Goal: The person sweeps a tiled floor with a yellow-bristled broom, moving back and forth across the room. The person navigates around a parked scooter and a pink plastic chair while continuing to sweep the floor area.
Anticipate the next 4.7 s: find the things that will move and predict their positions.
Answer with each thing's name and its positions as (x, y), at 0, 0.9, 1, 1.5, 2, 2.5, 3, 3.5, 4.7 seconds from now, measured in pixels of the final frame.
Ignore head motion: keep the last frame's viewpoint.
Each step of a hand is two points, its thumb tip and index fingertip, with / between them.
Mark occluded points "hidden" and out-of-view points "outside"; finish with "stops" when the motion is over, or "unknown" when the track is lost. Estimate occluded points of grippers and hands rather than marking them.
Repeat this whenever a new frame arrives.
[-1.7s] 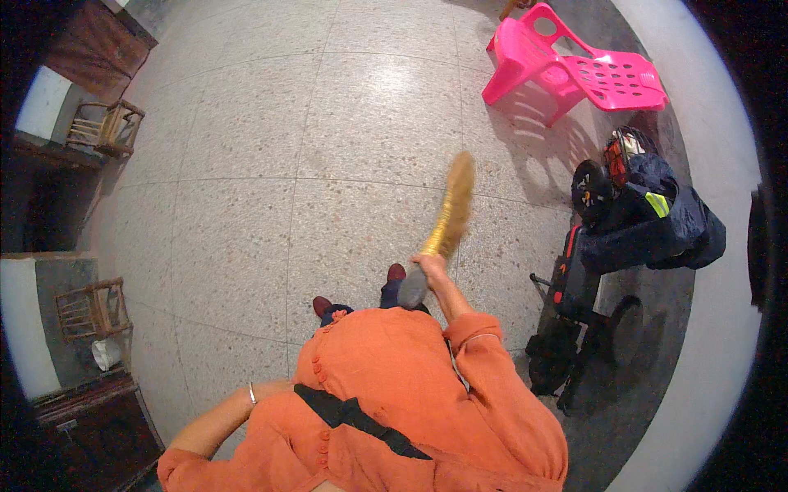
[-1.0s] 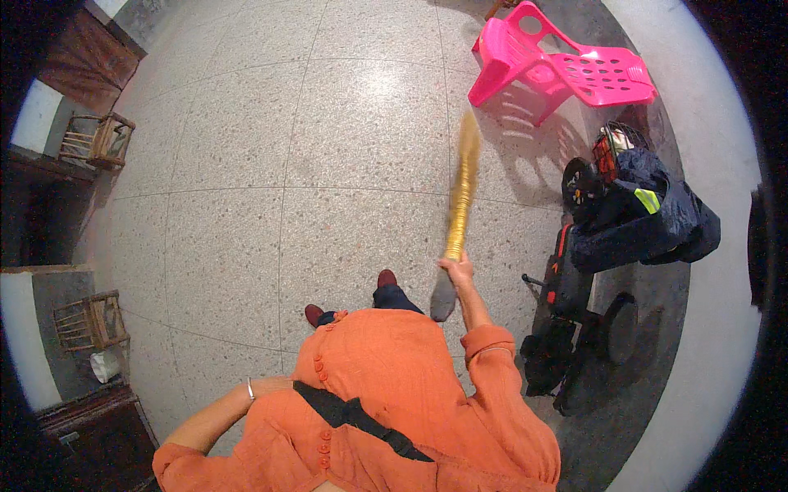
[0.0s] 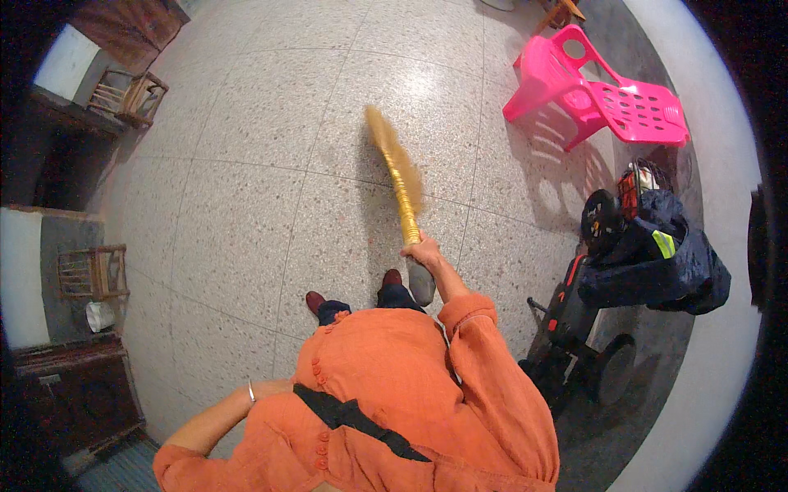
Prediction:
yellow straw broom: (404, 198) (397, 224) (384, 223) (317, 219) (346, 233) (257, 252) (239, 315) (290, 221) (345, 148)
left hand: (296, 405)/(287, 401) (290, 416)/(284, 411) (289, 416)/(283, 410) (287, 417)/(283, 413) (288, 421)/(286, 419) (284, 429)/(282, 426) (273, 432)/(274, 433) (309, 418)/(313, 416) (355, 406)/(357, 404)
right hand: (405, 251)/(412, 236) (374, 257)/(380, 258) (363, 260)/(369, 261) (332, 261)/(336, 255) (344, 273)/(349, 275) (332, 307)/(328, 305) (279, 334)/(287, 327) (331, 248)/(341, 244) (375, 180)/(383, 172)

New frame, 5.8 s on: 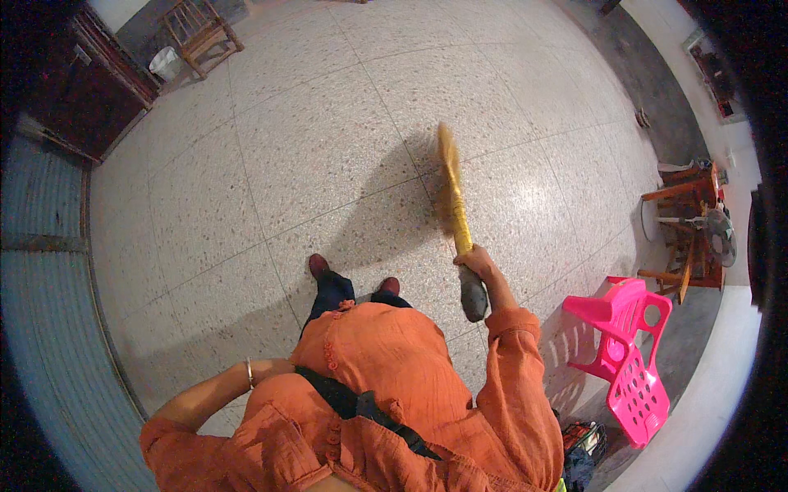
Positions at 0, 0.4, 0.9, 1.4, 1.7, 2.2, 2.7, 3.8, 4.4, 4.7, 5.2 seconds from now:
yellow straw broom: (458, 215) (398, 205) (291, 214) (365, 177) (313, 178) (333, 162) (406, 129) (430, 127) (366, 148) (450, 135) (411, 136)
left hand: (293, 391)/(295, 387) (293, 393)/(295, 391) (268, 386)/(274, 384) (230, 362)/(240, 362) (235, 356)/(247, 357) (266, 344)/(278, 342) (298, 323)/(307, 322) (287, 304)/(293, 303) (286, 304)/(290, 303) stops
right hand: (455, 260)/(463, 257) (405, 255)/(415, 247) (317, 243)/(319, 243) (363, 217)/(369, 216) (325, 220)/(330, 216) (355, 187)/(357, 190) (414, 169)/(419, 164) (433, 164)/(442, 155) (400, 176)/(399, 166) (460, 164)/(464, 160) (421, 173)/(428, 156)

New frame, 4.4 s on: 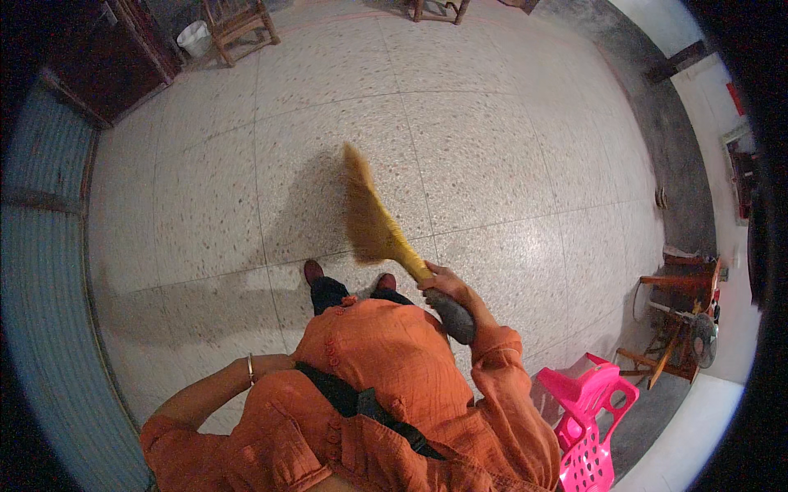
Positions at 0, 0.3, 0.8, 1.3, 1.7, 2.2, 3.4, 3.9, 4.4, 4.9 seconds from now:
yellow straw broom: (392, 241) (479, 233) (440, 228) (369, 238) (435, 214) (291, 211) (277, 145) (388, 115) (448, 125) (367, 123)
left hand: (293, 392)/(295, 388) (291, 394)/(293, 390) (291, 389)/(292, 385) (292, 390)/(291, 385) (290, 398)/(288, 394) (269, 391)/(279, 387) (241, 316)/(252, 313) (263, 270)/(272, 272) (244, 218)/(249, 220) (236, 180)/(237, 179)
right hand: (420, 286)/(421, 264) (480, 269)/(484, 260) (440, 275)/(451, 252) (395, 280)/(395, 258) (434, 259)/(441, 241) (313, 251)/(317, 233) (289, 170)/(292, 162) (403, 137)/(403, 136) (437, 150)/(443, 146) (375, 154)/(377, 150)

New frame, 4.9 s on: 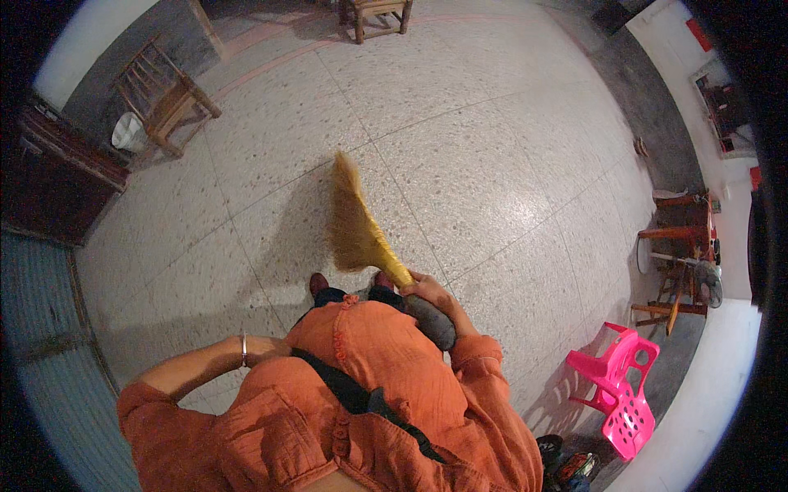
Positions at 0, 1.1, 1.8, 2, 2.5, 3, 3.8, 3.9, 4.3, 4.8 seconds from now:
yellow straw broom: (378, 250) (383, 252) (418, 220) (367, 241) (428, 227) (376, 232) (390, 211) (371, 210) (287, 227) (406, 153)
left hand: (281, 373)/(279, 365) (278, 371)/(278, 367) (279, 382)/(278, 375) (278, 378)/(282, 373) (278, 386)/(274, 381) (281, 387)/(282, 382) (246, 390)/(248, 384) (238, 386)/(243, 381) (232, 367)/(235, 363) (260, 290)/(259, 290)
right hand: (400, 291)/(398, 276) (408, 293)/(406, 272) (428, 274)/(432, 250) (392, 291)/(389, 265) (434, 272)/(440, 255) (394, 284)/(395, 259) (383, 262)/(401, 240) (368, 264)/(383, 241) (308, 270)/(308, 252) (416, 185)/(415, 181)

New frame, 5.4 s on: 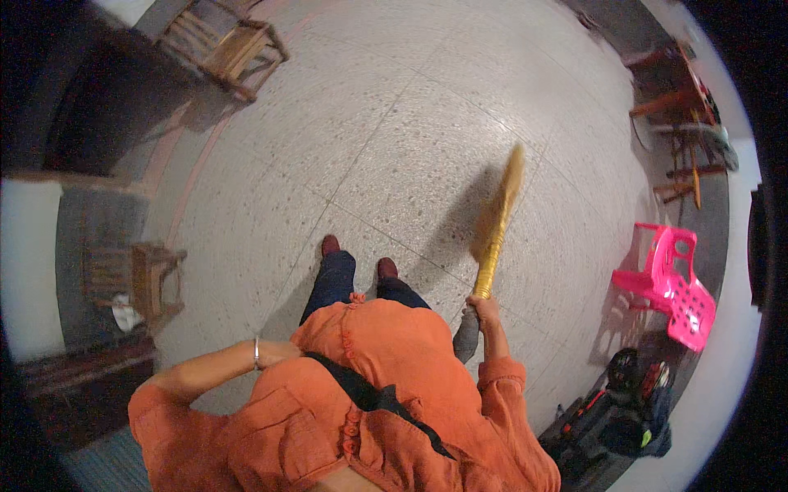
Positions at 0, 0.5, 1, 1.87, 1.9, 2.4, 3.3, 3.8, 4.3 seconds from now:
yellow straw broom: (492, 247) (470, 275) (424, 185) (385, 229) (385, 213) (384, 164) (355, 106) (383, 197) (373, 143)
left hand: (297, 377)/(293, 371) (227, 248)/(229, 245) (220, 189)/(227, 188) (213, 89)/(220, 90) (213, 87)/(219, 87) (229, 56)/(240, 57) (235, 53)/(243, 54) (233, 56)/(242, 57) (232, 55)/(238, 59)
right hand: (467, 298)/(471, 295) (431, 273)/(432, 278) (391, 220)/(396, 221) (353, 210)/(354, 217) (350, 198)/(351, 204) (334, 164)/(347, 176) (313, 124)/(332, 127) (332, 190)/(350, 204) (326, 151)/(347, 157)

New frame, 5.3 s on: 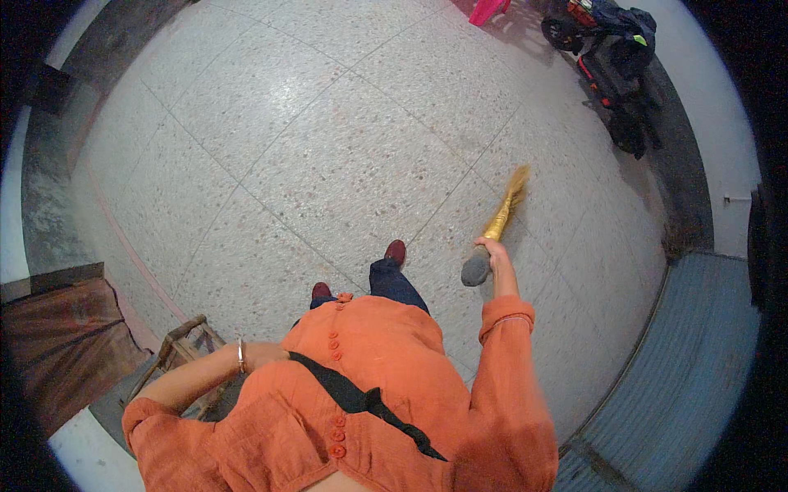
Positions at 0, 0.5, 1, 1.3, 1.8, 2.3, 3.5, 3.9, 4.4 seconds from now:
yellow straw broom: (499, 223) (408, 188) (465, 179) (453, 167) (332, 173) (450, 188) (458, 199) (458, 197) (351, 199)
left hand: (277, 381)/(276, 373) (309, 376)/(303, 368) (276, 347)/(272, 337) (261, 351)/(256, 339) (267, 347)/(268, 340) (270, 348)/(275, 337) (276, 350)/(276, 337) (274, 354)/(274, 342) (275, 347)/(274, 336)
right hand: (473, 242)/(476, 243) (424, 242)/(425, 220) (456, 221)/(463, 210) (433, 200)/(439, 197) (360, 220)/(356, 197) (442, 233)/(448, 222) (453, 242)/(457, 232) (444, 234)/(449, 229) (379, 245)/(375, 226)

